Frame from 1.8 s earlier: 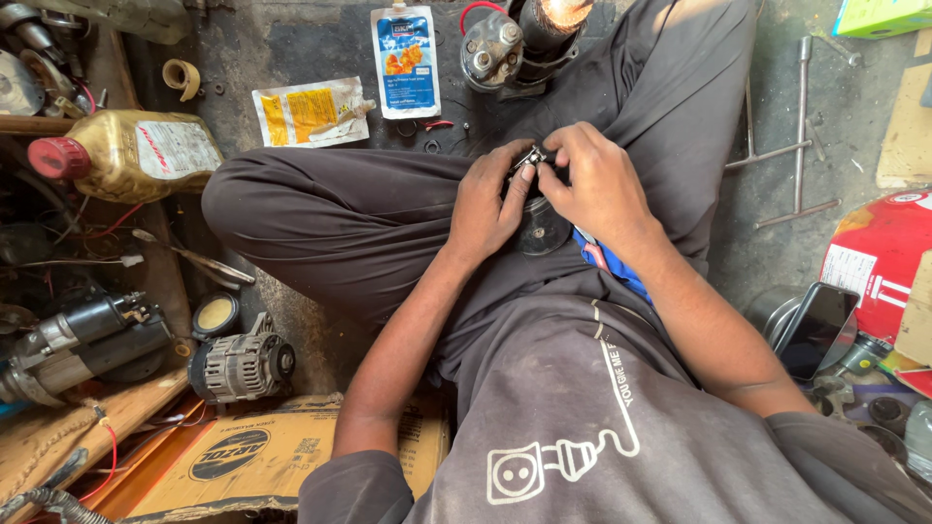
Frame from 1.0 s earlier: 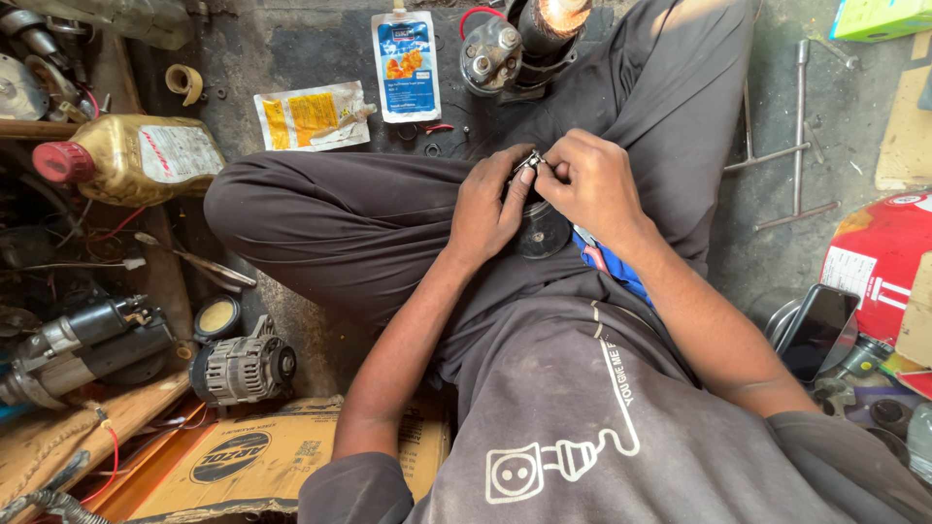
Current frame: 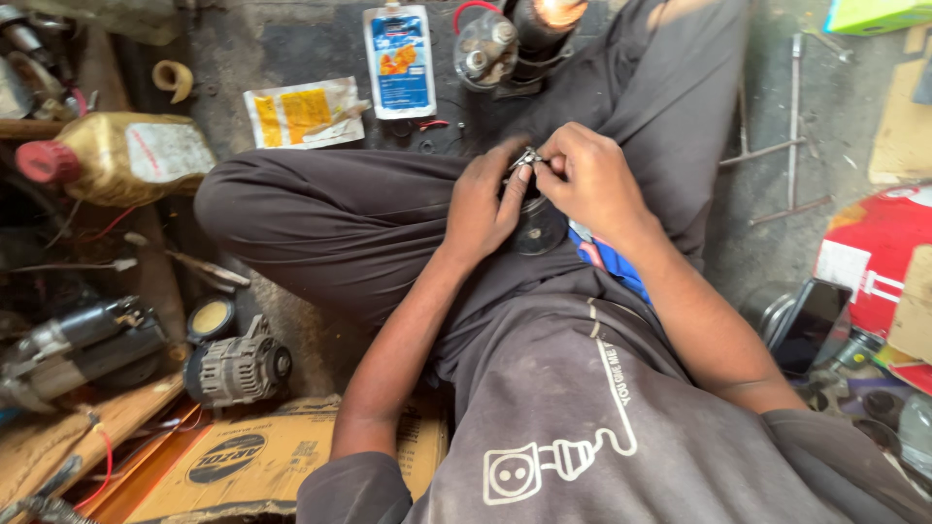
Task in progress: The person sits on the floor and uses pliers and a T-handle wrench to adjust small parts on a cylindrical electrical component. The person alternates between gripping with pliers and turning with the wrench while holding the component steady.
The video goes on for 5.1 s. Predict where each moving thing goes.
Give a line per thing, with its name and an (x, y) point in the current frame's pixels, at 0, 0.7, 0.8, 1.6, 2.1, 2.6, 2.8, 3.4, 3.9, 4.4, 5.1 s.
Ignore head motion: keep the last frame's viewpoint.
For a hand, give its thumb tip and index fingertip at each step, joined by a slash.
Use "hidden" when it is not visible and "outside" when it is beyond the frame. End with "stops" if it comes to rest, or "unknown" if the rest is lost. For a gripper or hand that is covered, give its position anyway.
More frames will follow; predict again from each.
long steel T-handle wrench: (743, 125) (742, 116) (749, 88) (645, 220) (663, 200) (657, 181) (662, 155) (661, 151) (664, 114) (653, 135) (655, 170)
left hand: (527, 169)/(525, 139) (533, 160)/(532, 142) (532, 162)/(530, 143) (512, 157)/(508, 138) (512, 151)/(510, 126) (512, 154)/(510, 131) (509, 153)/(505, 134) (498, 149)/(495, 131) (502, 147)/(497, 130) (503, 151)/(499, 132) (508, 152)/(506, 134)
right hand: (539, 171)/(551, 162) (737, 151)/(751, 142) (745, 148)/(754, 142) (687, 249)/(690, 234) (728, 218)/(682, 214) (722, 199)/(716, 168) (784, 97)/(769, 112) (700, 125)/(689, 144) (739, 97)/(770, 57) (648, 104)/(674, 78) (738, 213)/(736, 117)

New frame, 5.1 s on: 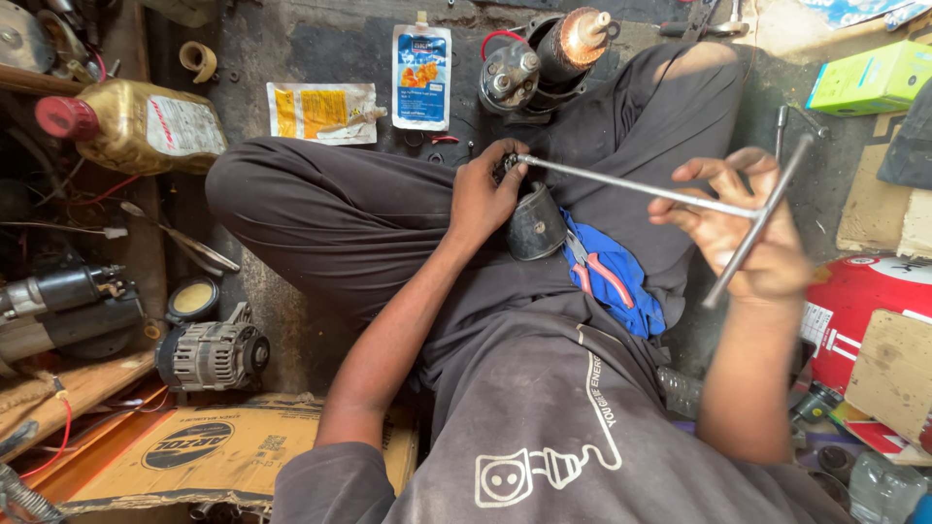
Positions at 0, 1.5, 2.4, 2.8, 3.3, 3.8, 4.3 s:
long steel T-handle wrench: (663, 192) (649, 168) (655, 168) (665, 153) (646, 193) (659, 149) (656, 143)
right hand: (731, 241)/(736, 158) (730, 154)/(772, 153) (723, 153)/(783, 131) (804, 160)/(801, 103) (695, 202)/(685, 188) (816, 132)/(781, 94) (719, 141)/(734, 109)

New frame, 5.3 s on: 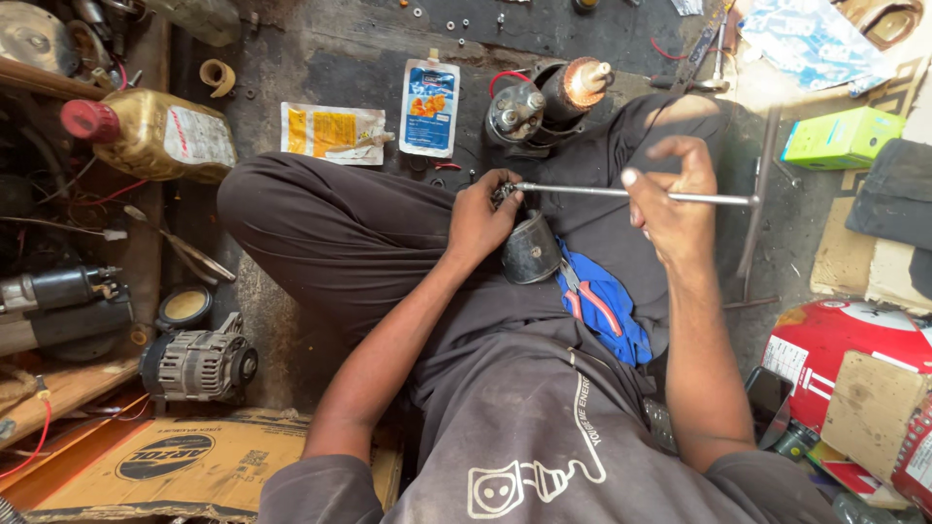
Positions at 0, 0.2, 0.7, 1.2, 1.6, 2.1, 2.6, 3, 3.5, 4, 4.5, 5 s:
black cylindrical motor housing with brush holder: (529, 243) (529, 242) (529, 242) (529, 244) (532, 239) (526, 250) (530, 270) (533, 259) (537, 248) (538, 240) (536, 237) (549, 231)
long steel T-handle wrench: (655, 195) (652, 190) (655, 181) (662, 189) (695, 201) (674, 184) (657, 192) stops
left hand: (519, 192)/(515, 178) (519, 192)/(516, 177) (519, 192)/(516, 178) (521, 192)/(519, 181) (508, 172)/(504, 166) (516, 202)/(528, 187) (507, 275)/(547, 224) (551, 241)/(552, 194) (537, 218)/(544, 184) (543, 217)/(531, 186) (527, 208)/(513, 210) (533, 200)/(536, 197)
right hand: (628, 176)/(650, 163) (622, 194)/(656, 184) (637, 189)/(666, 175) (662, 177)/(688, 164) (736, 195)/(754, 181) (717, 183)/(718, 186) (701, 235)/(680, 221) (551, 262)/(550, 227) (554, 220)/(560, 207) (520, 271)/(561, 201) (526, 276)/(538, 187) (575, 304)/(605, 289)

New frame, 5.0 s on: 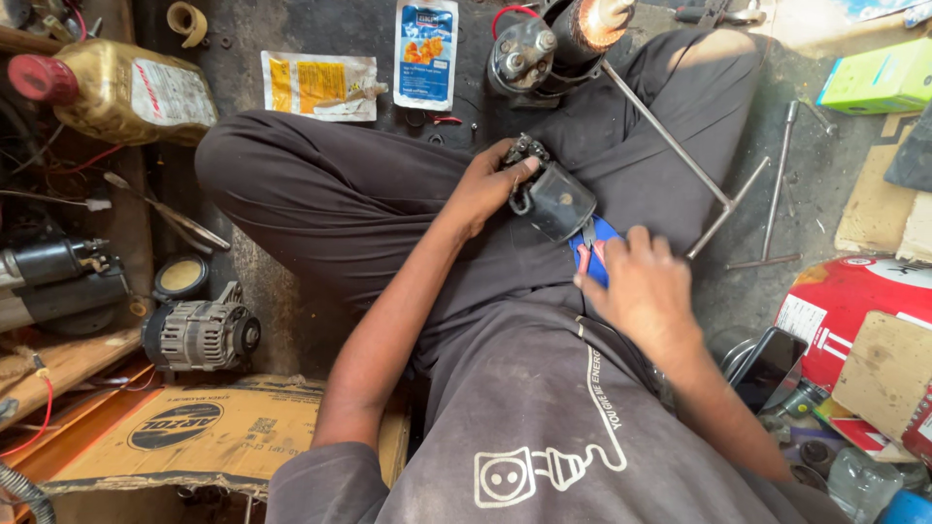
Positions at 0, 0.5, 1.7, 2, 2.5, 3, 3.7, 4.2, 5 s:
pink-handled needle-nose pliers: (590, 253) (630, 267) (574, 227) stops
left hand: (535, 162)/(538, 158) (541, 180)/(547, 160) (549, 191)/(554, 158) stops
right hand: (581, 274)/(613, 258) (643, 271)/(650, 281) (605, 282)/(574, 251) (604, 275)/(587, 244) (596, 278)/(580, 253) (602, 283)/(586, 252) (587, 274)/(587, 255) (577, 269)/(568, 253) (591, 257)/(596, 244)

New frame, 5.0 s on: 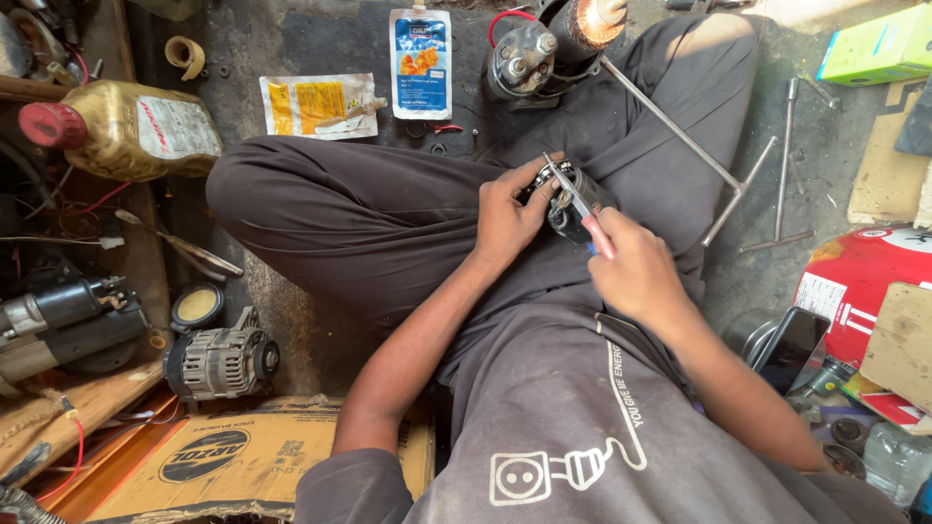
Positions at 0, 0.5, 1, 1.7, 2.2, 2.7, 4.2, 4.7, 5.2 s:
right hand: (601, 249)/(605, 235) (600, 255)/(580, 233) (594, 268)/(594, 249) (608, 252)/(611, 244) (597, 268)/(585, 254) (591, 263)/(586, 252) (600, 256)/(599, 241) (607, 220)/(598, 256) (606, 256)/(595, 242)

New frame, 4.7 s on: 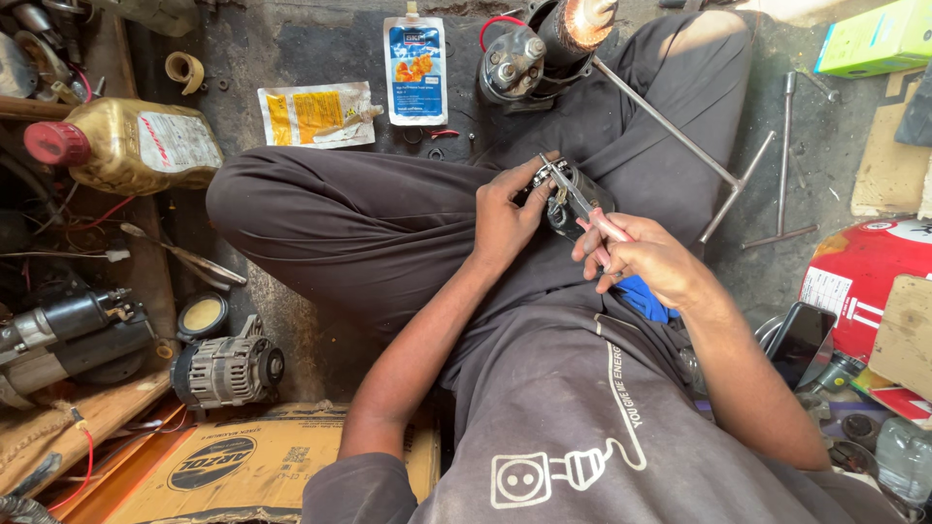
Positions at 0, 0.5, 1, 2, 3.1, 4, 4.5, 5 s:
left hand: (553, 179)/(552, 152) (555, 177)/(551, 150) (554, 180)/(551, 152) (539, 157)/(553, 156) (538, 165)/(555, 145) (543, 167)/(562, 150) (547, 175)/(562, 153) (551, 174)/(563, 156)
right hand: (603, 218)/(595, 254) (603, 255)/(592, 240) (606, 261)/(595, 248) (604, 256)/(594, 244) (617, 243)/(601, 235) (608, 219)/(599, 249) (600, 224)/(606, 247) (614, 243)/(613, 234)

